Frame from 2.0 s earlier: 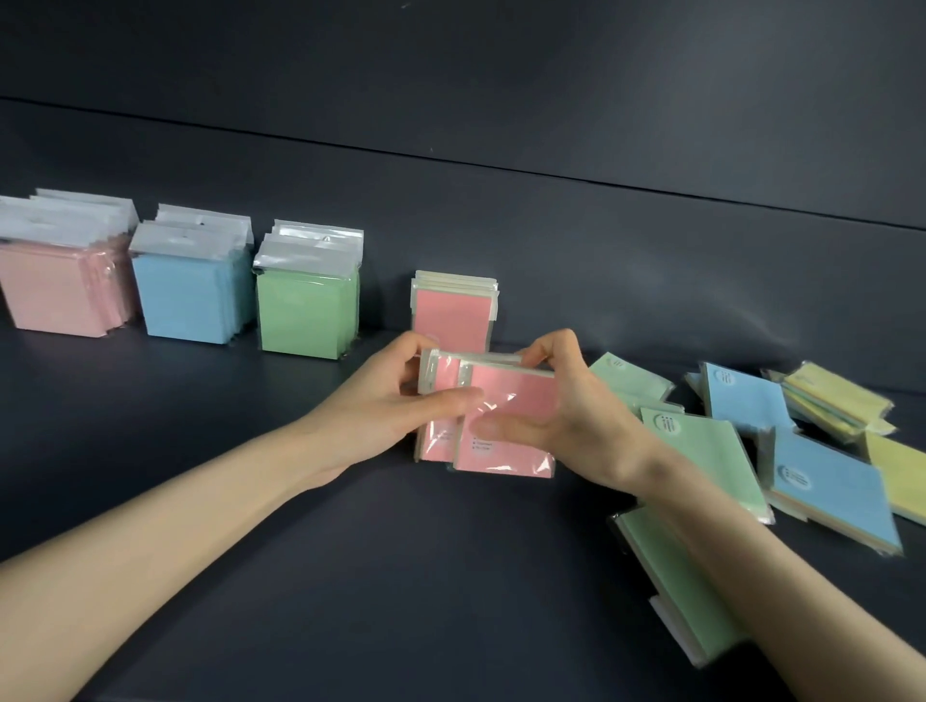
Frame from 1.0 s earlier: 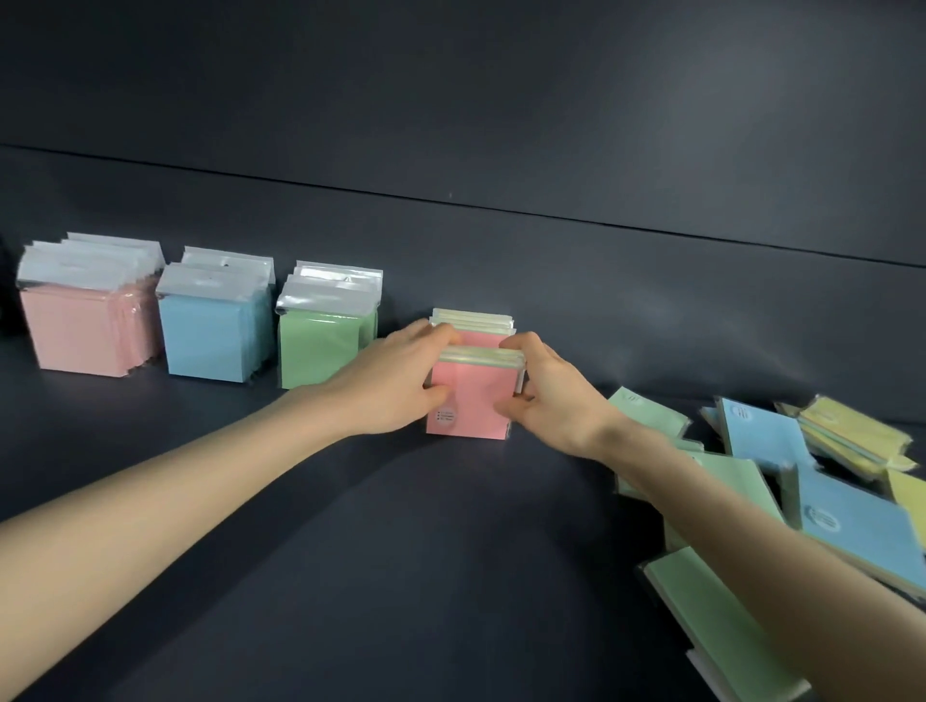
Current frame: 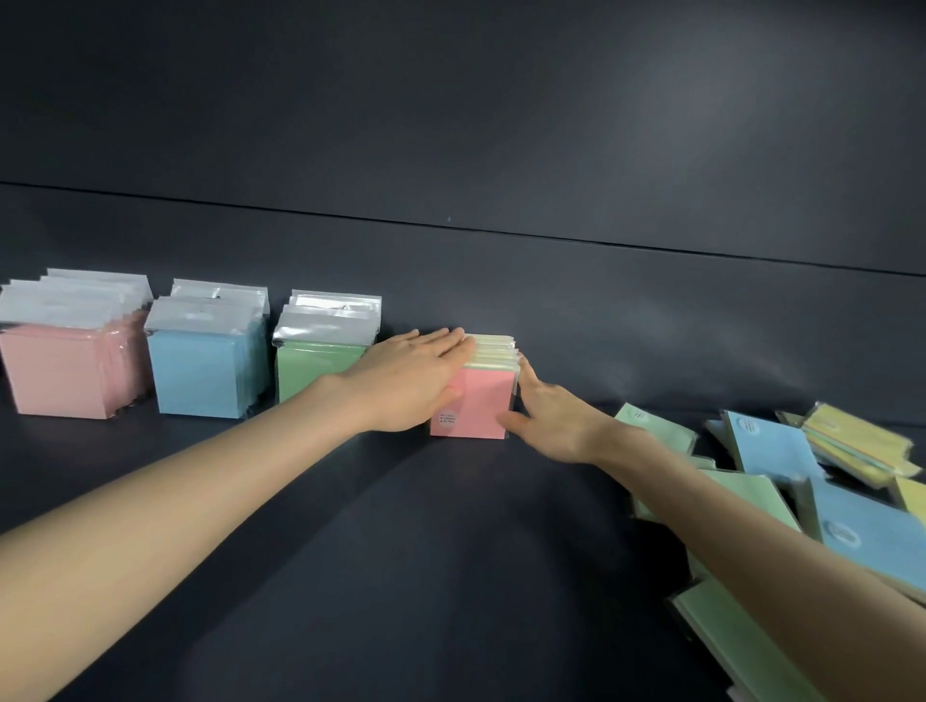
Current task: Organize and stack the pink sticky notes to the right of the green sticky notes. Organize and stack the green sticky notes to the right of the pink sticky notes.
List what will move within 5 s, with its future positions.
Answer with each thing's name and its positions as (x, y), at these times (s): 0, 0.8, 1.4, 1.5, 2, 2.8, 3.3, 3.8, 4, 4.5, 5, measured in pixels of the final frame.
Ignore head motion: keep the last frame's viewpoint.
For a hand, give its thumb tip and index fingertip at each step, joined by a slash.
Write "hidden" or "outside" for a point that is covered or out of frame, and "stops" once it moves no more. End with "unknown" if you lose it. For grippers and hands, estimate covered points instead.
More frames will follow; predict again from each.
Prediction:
left hand: (462, 377)/(478, 322) (462, 372)/(472, 345) (635, 390)/(631, 364) (654, 413)/(644, 389) (607, 444)/(594, 419) (476, 403)/(464, 381) (467, 386)/(458, 369) (466, 390)/(453, 384) (441, 405)/(450, 379) (458, 379)/(455, 348) (462, 395)/(485, 330)
right hand: (498, 408)/(511, 343) (505, 401)/(521, 353) (671, 411)/(668, 381) (689, 426)/(682, 396) (663, 428)/(649, 404) (532, 374)/(510, 353) (493, 391)/(493, 365) (500, 401)/(502, 388) (499, 392)/(497, 373) (495, 384)/(499, 370) (497, 424)/(502, 332)

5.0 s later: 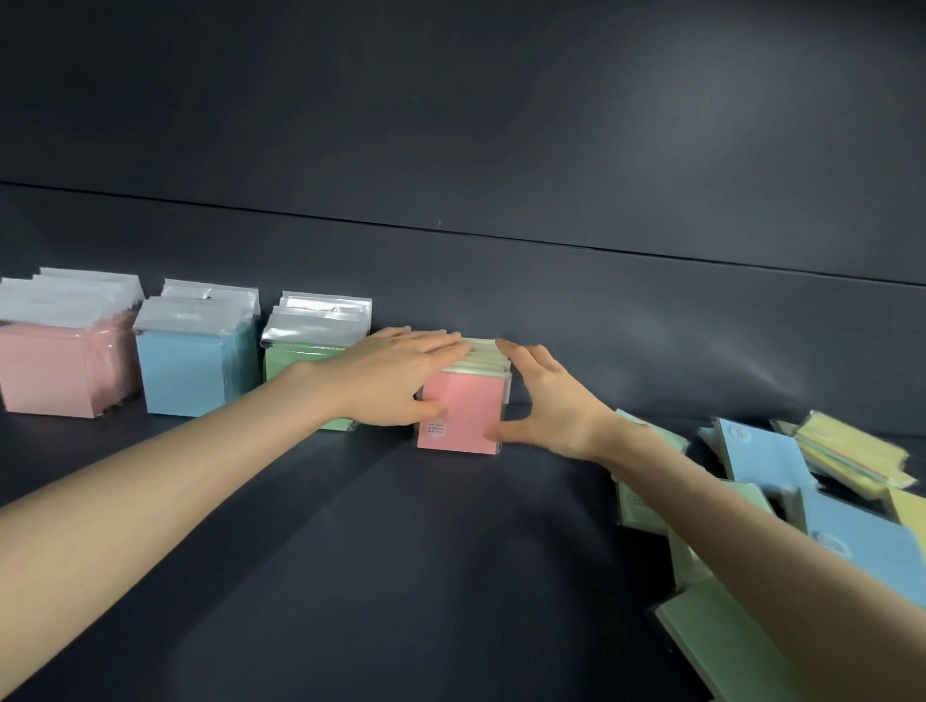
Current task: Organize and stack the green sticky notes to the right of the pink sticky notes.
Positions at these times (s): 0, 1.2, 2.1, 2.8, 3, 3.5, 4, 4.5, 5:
bunch of pink sticky note packs: (463, 411) (449, 401) (446, 402) (444, 402) (444, 402) (446, 402) (443, 403) stops
left hand: (450, 398)/(475, 334) (438, 374)/(461, 338) (439, 378)/(455, 329) (439, 382)/(454, 349) (443, 379)/(453, 350) (447, 379)/(456, 349) (457, 378)/(474, 335) (443, 379)/(438, 369) (442, 377)/(438, 369)
right hand: (485, 428)/(492, 336) (472, 409)/(466, 343) (471, 408)/(483, 373) (465, 403)/(475, 385) (467, 408)/(477, 378) (469, 406)/(481, 371) (478, 400)/(495, 355) (466, 389)/(478, 373) (471, 381)/(483, 368)

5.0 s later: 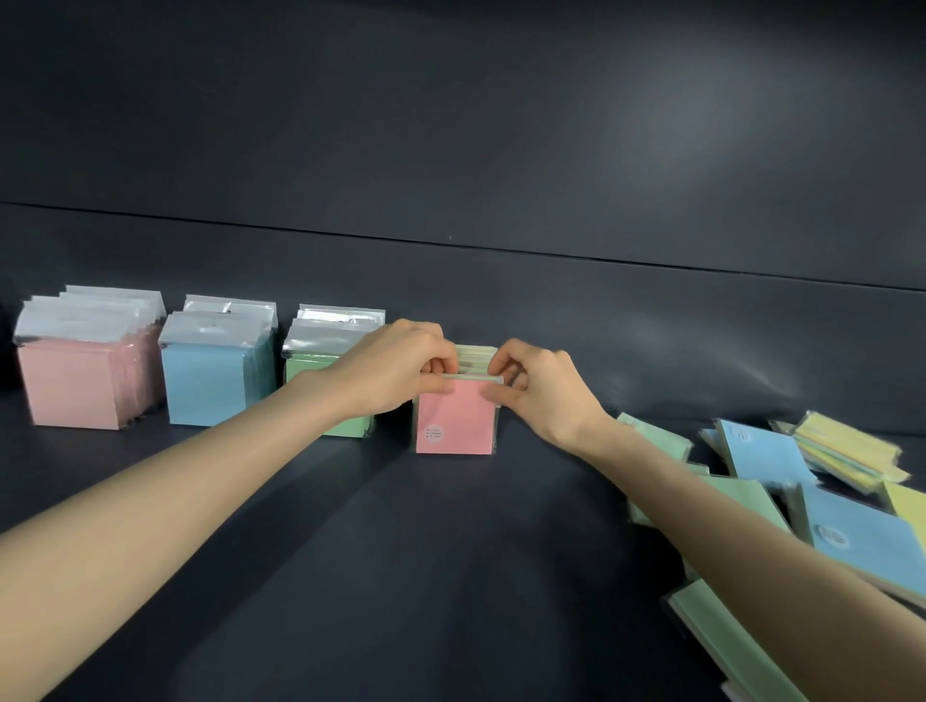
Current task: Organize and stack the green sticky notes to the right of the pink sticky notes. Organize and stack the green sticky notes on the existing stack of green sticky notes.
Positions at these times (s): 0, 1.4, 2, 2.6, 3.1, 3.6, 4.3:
green sticky note pack: (657, 437) (657, 437) (657, 437) (657, 437) (674, 439) (696, 419) (734, 394)
green sticky note pack: (647, 504) (647, 504) (647, 504) (647, 504) (647, 504) (647, 504) (616, 426)
left hand: (456, 384)/(451, 376) (451, 375)/(462, 357) (510, 369)/(523, 340) (658, 443)/(615, 416) (669, 463)/(634, 410) (659, 451)/(653, 427) (592, 419)/(596, 397)
right hand: (483, 387)/(494, 374) (486, 383)/(491, 358) (550, 370)/(553, 345) (687, 446)/(680, 420) (667, 455)/(659, 420) (685, 459)/(681, 415) (733, 383)/(730, 387)

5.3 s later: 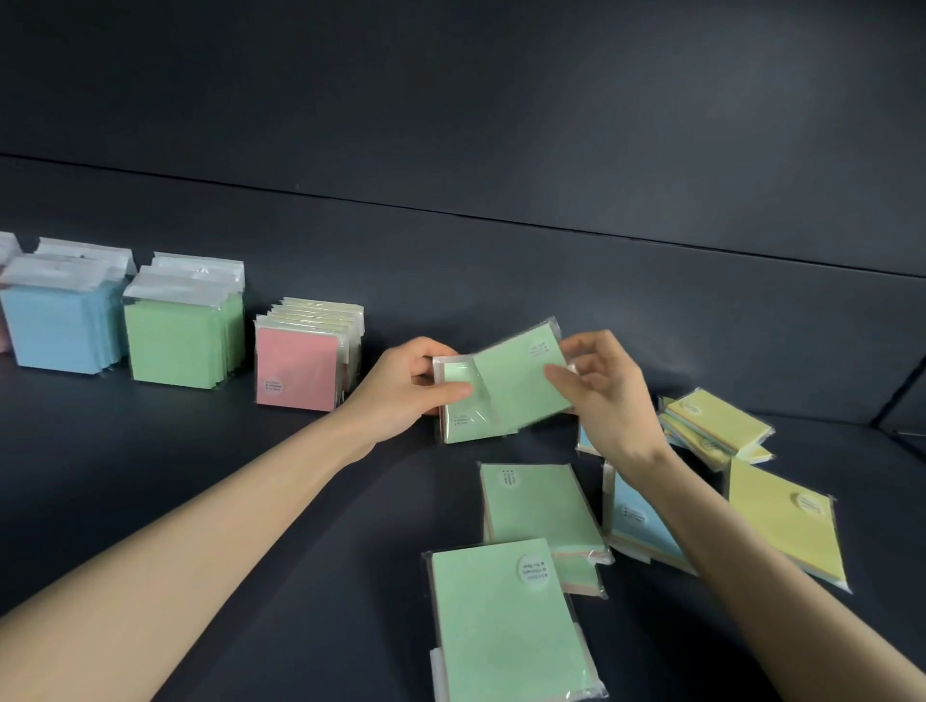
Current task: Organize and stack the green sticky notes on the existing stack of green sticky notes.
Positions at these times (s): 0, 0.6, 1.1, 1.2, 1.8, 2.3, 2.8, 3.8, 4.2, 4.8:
green sticky note pack: (521, 378) (497, 413) (515, 402) (506, 416) (464, 397) (421, 361) stops
green sticky note pack: (469, 401) (492, 400) (472, 401) (477, 401) (465, 387) (424, 354) (428, 351) hidden hidden hidden
green sticky note pack: (511, 624) (511, 624) (511, 624) (511, 624) (511, 624) (511, 624) (511, 624) (511, 624) (488, 586) (425, 434)
green sticky note pack: (541, 507) (541, 507) (541, 507) (541, 507) (541, 507) (541, 507) (541, 507) (541, 507) (550, 500) (526, 405)
left hand: (468, 388)/(464, 363) (489, 393)/(489, 376) (488, 397)/(486, 367) (489, 398)/(491, 372) (445, 374)/(452, 344) (407, 332)/(412, 313) (403, 337)/(410, 310) (502, 517)/(469, 500) (483, 583)/(460, 533) (404, 427)/(405, 412)
right hand: (545, 364)/(556, 356) (505, 416)/(523, 370) (527, 381)/(517, 367) (512, 391)/(494, 370) (500, 396)/(494, 353) (456, 363)/(464, 332) (463, 373)/(463, 332) (498, 467)/(500, 428) (516, 502)/(519, 467) (543, 401)/(535, 365)

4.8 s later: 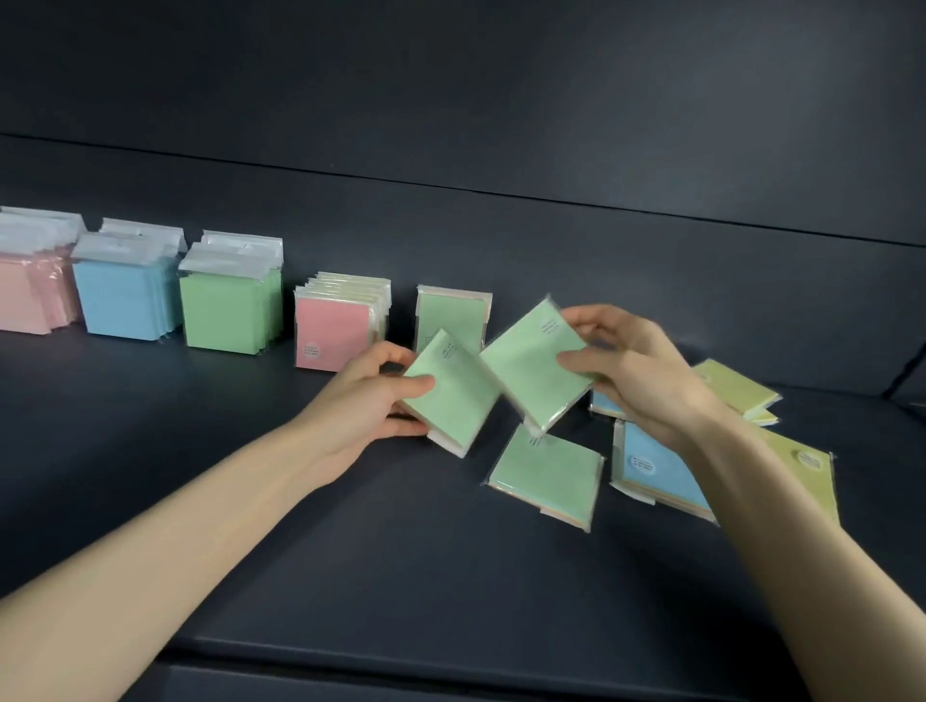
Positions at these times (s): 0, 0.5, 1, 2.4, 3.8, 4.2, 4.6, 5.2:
green sticky note pack: (450, 391) (454, 389) (465, 366) (460, 329) hidden hidden hidden hidden
green sticky note pack: (543, 363) (491, 391) (465, 375) (456, 336) hidden hidden hidden hidden
green sticky note pack: (547, 476) (547, 476) (547, 476) (547, 476) (444, 336) stops
left hand: (432, 382)/(433, 369) (456, 385)/(455, 358) (459, 350)/(441, 297) (445, 321)/(454, 283) (430, 328)/(447, 287) (421, 324)/(444, 289) (431, 328)/(447, 291) (428, 329)/(444, 290)
right hand: (558, 359)/(551, 326) (500, 375)/(516, 338) (472, 377)/(472, 349) (530, 475)/(532, 428) (478, 364)/(491, 293) (472, 356)/(485, 283) (473, 359)/(486, 289) (471, 357)/(481, 291)

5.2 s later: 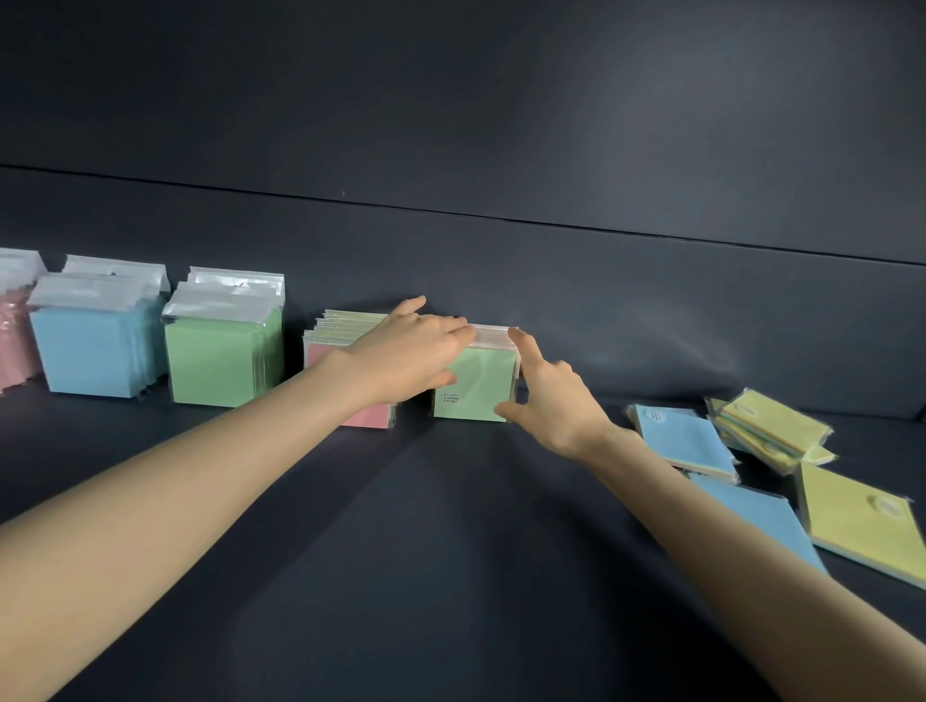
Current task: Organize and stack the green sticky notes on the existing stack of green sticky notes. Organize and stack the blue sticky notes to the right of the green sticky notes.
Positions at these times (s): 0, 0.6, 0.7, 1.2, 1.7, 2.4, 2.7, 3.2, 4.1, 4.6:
green sticky note pack: (475, 382) (472, 382) (473, 382) (485, 383) (499, 384) stops
blue sticky note pack: (683, 439) (683, 439) (683, 439) (683, 439) (701, 436) (715, 406) (744, 420) (788, 384) (629, 409) (594, 368)
blue sticky note pack: (762, 518) (762, 518) (762, 518) (762, 518) (762, 518) (762, 518) (774, 541) (677, 445) (637, 401) (600, 361)
left hand: (455, 372)/(468, 326) (456, 365)/(472, 327) (458, 361)/(474, 323) (562, 364)/(575, 330) (711, 450)/(660, 407) (685, 433)/(671, 413) (765, 535)/(697, 473) (648, 457)/(619, 409) (590, 394)/(590, 374) (568, 334)/(565, 321)
right hand: (503, 401)/(510, 326) (500, 398)/(506, 326) (504, 388)/(516, 315) (626, 386)/(632, 344) (705, 448)/(693, 402) (723, 427)/(721, 367) (756, 407)/(757, 388) (798, 371)/(816, 372) (648, 404)/(646, 376) (616, 367)/(616, 342)

